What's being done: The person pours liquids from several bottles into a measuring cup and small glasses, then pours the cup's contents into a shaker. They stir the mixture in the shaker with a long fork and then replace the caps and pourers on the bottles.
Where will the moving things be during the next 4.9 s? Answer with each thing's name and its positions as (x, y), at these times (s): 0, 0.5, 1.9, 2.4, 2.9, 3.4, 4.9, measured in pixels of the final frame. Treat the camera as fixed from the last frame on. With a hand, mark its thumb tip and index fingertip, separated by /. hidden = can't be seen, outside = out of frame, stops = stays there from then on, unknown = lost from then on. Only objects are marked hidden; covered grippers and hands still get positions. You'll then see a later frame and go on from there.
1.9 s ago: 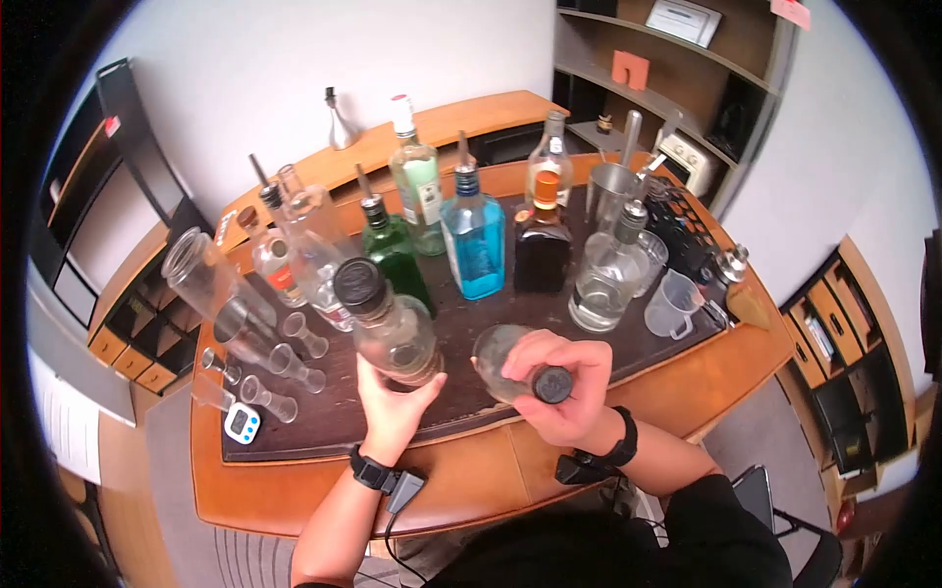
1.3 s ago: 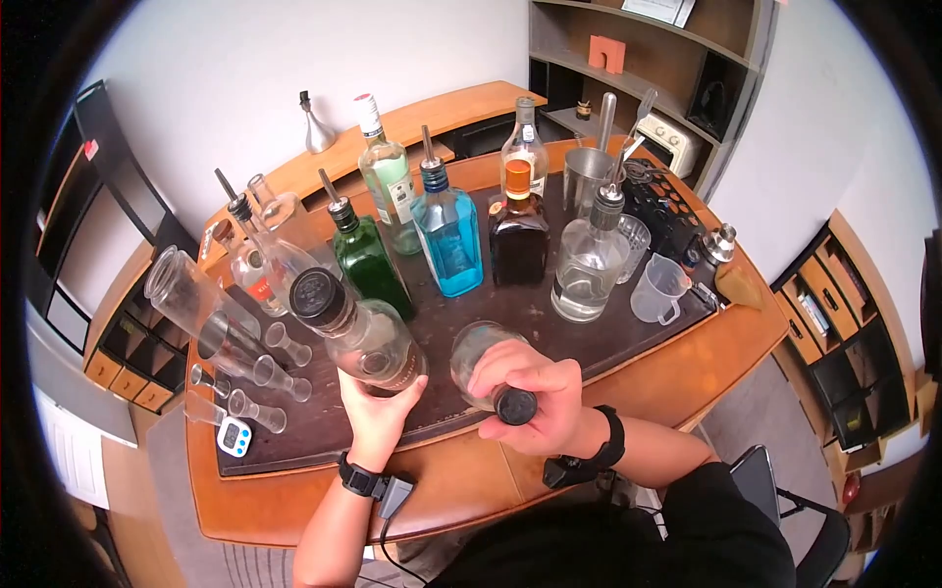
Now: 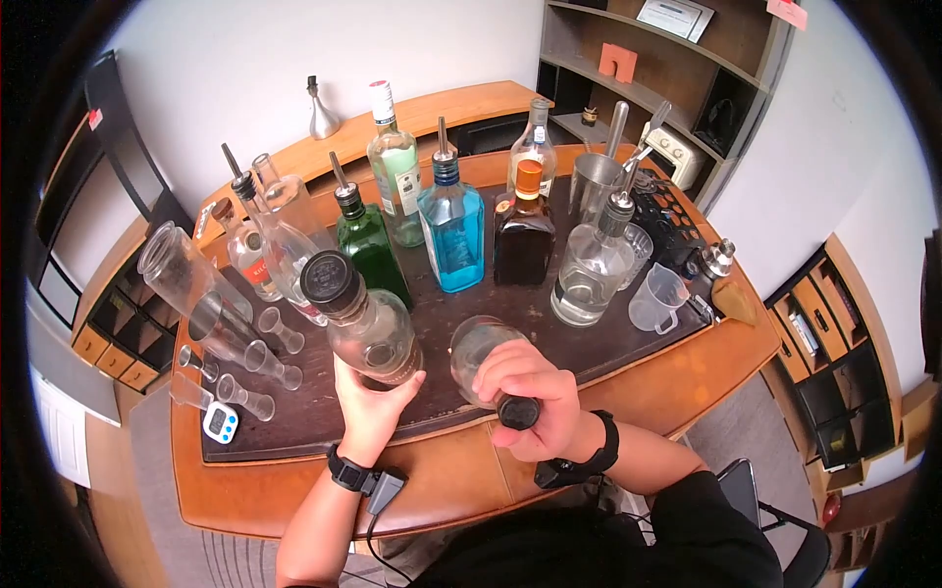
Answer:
Glenfiddich bottle with brown label: (365, 326) (370, 327) (363, 309) (365, 310) (371, 309) (411, 328) (413, 326)
Olivia Ran bottle with green and orange label: (492, 366) (490, 366) (484, 313) (507, 290) (501, 137) (299, 67) (319, 148)
right hand: (484, 452)/(498, 386) (487, 454)/(495, 387) (520, 180)/(495, 196) (544, 102)/(503, 133) outside outside (309, 80)/(315, 63)

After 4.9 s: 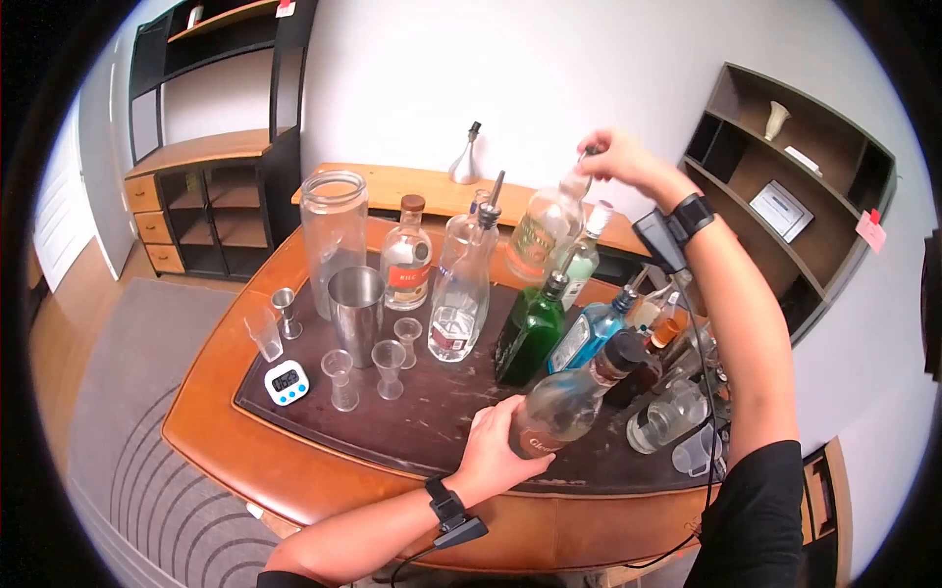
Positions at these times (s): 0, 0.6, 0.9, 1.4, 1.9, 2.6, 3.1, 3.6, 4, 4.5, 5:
Glenfiddich bottle with brown label: (564, 404) (527, 384) (514, 379) (515, 386) (518, 382) (517, 381) (511, 376) (510, 374) (516, 375) (518, 377) (504, 360)
Olivia Ran bottle with green and orange label: (548, 225) (742, 311) (709, 410) (667, 403) (666, 403) (664, 406) (608, 408) (613, 406) (672, 406) (680, 406) (682, 409)
left hand: (547, 457)/(524, 397) (545, 445)/(518, 396) (539, 440)/(511, 385) (541, 445)/(513, 387) (542, 446)/(516, 387) (541, 444)/(516, 386) (539, 439)/(510, 381) (539, 438)/(509, 381) (539, 440)/(513, 382) (542, 442)/(516, 383) (528, 421)/(500, 370)
right hand: (577, 170)/(580, 156) (826, 202)/(799, 208) (781, 319)/(758, 326) (723, 310)/(702, 322) (723, 312)/(701, 321) (704, 319)/(683, 328) (606, 353)/(599, 345) (613, 380)/(604, 350) (719, 329)/(686, 322) (730, 325)/(701, 323) (729, 329)/(701, 324)

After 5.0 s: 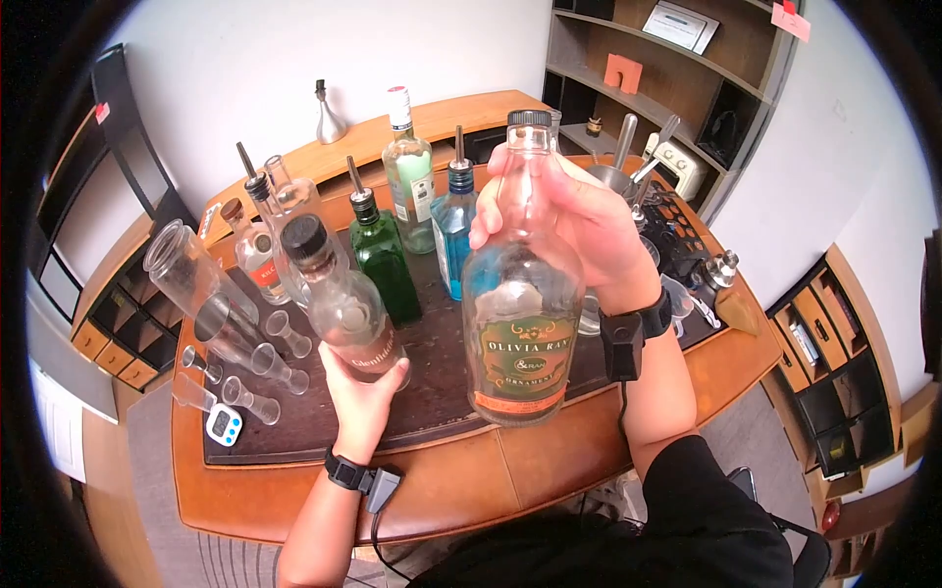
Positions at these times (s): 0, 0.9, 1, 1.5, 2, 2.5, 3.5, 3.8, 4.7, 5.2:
Olivia Ran bottle with green and orange label: (523, 300) (518, 298) (514, 299) (471, 316) (466, 322) (471, 333) (469, 332) (467, 333) (449, 381) (454, 372)
left hand: (404, 363)/(349, 324) (389, 368)/(303, 332) (399, 400)/(324, 361) (467, 445)/(451, 364) (457, 438)/(452, 369) (465, 446)/(449, 371) (465, 443)/(449, 373) (463, 442)/(448, 376) (430, 481)/(481, 395) (465, 464)/(469, 374)
right hand: (552, 149)/(493, 164) (543, 149)/(489, 168) (538, 155)/(483, 170) (478, 179)/(451, 201) (468, 190)/(448, 207) (482, 170)/(435, 216) (475, 172)/(433, 217) (471, 174)/(434, 218) (436, 222)/(403, 246) (404, 255)/(415, 255)

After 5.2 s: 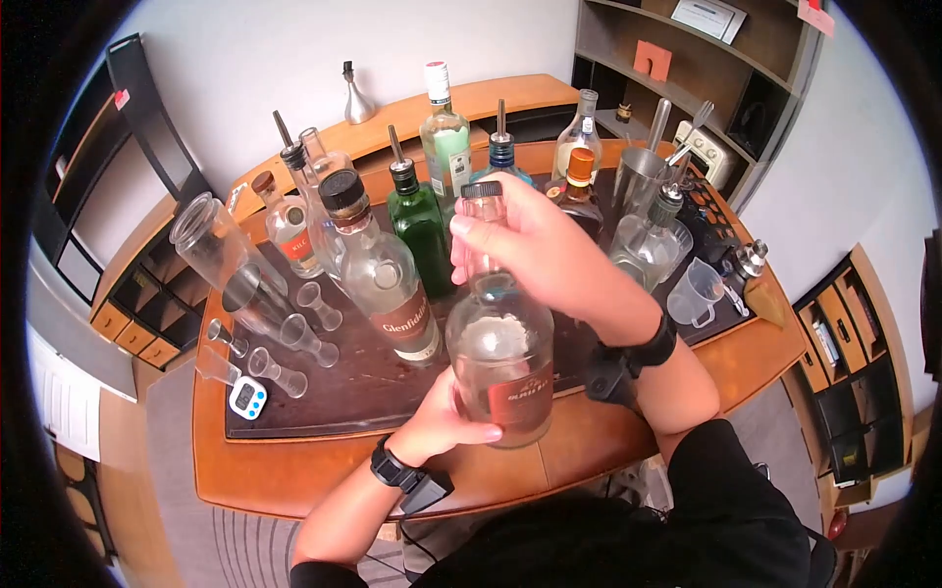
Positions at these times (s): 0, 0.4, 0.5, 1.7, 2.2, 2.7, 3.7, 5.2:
Olivia Ran bottle with green and orange label: (499, 341) (494, 345) (495, 345) (495, 342) (498, 343) (541, 311) (360, 91) (391, 200)
left hand: (504, 437)/(509, 347) (473, 433)/(509, 363) (472, 433)/(508, 364) (481, 433)/(510, 357) (494, 434)/(515, 356) (501, 411)/(497, 342) (491, 376)/(494, 354) (498, 378)/(500, 360)
right hand: (455, 218)/(464, 220) (460, 206)/(456, 216) (460, 206)/(456, 217) (460, 210)/(447, 214) (461, 219)/(462, 228) (566, 137)/(555, 128) (335, 14)/(353, 7) (372, 136)/(382, 144)

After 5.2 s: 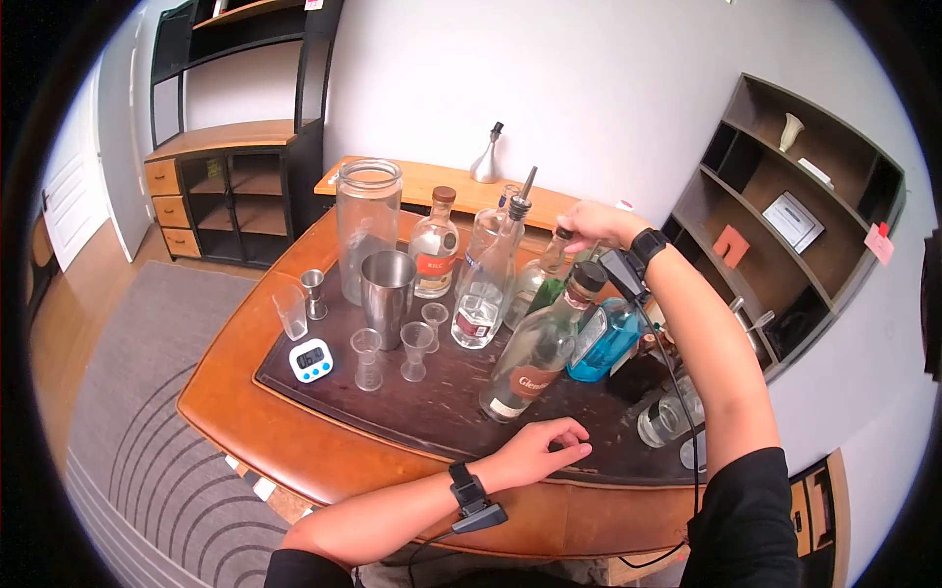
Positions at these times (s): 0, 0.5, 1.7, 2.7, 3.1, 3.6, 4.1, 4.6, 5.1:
Glenfiddich bottle with brown label: (536, 353) (536, 353) (536, 353) (538, 357) (539, 361) (542, 366) (545, 368) (547, 370) (556, 374)
Olivia Ran bottle with green and orange label: (539, 281) (539, 280) (568, 266) stops
left hand: (585, 451)/(585, 439) (584, 452)/(585, 440) (568, 437)/(546, 448) (552, 416)/(528, 369) (557, 419)/(535, 371) (548, 408)/(535, 370) (550, 417)/(537, 375) (557, 423)/(539, 376) (569, 438)/(549, 380)
right hand: (553, 224)/(554, 234) (558, 235)/(558, 238) (631, 252)/(649, 264) (557, 464)/(553, 418) (549, 473)/(539, 425) (547, 479)/(539, 434) (546, 485)/(538, 433) stops

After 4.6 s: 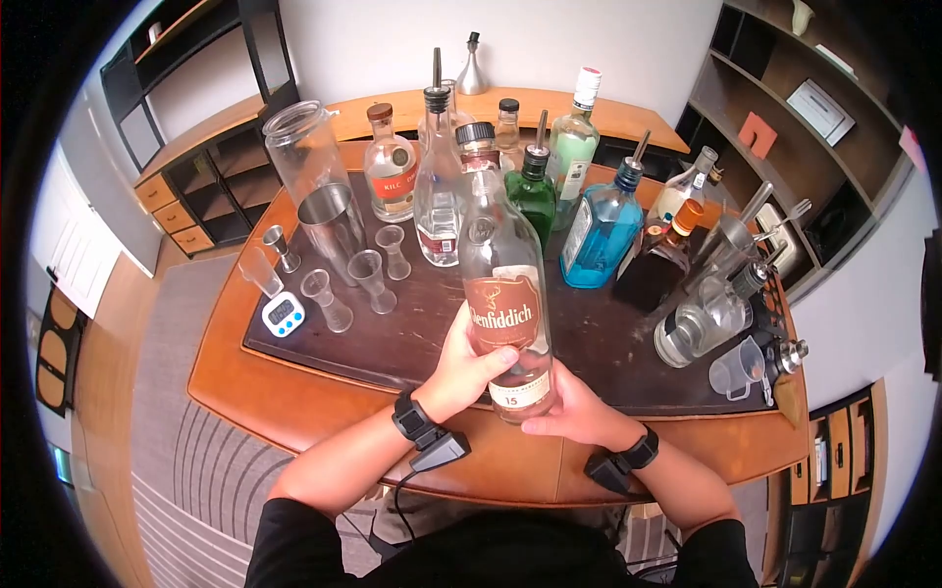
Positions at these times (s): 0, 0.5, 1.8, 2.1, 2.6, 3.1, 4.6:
Glenfiddich bottle with brown label: (500, 282) (511, 286) (492, 275) (469, 281) (493, 301) (501, 312) (485, 273)
left hand: (515, 350)/(500, 291) (527, 371)/(510, 294) (527, 361)/(495, 287) (517, 341)/(479, 277) (517, 338)/(478, 273) (524, 342)/(485, 278) (511, 331)/(475, 263)
right hand: (521, 425)/(515, 359) (521, 429)/(513, 355) (530, 406)/(529, 338) (542, 383)/(538, 342) (542, 382)/(535, 357) (541, 383)/(535, 360) (765, 366)/(776, 360)

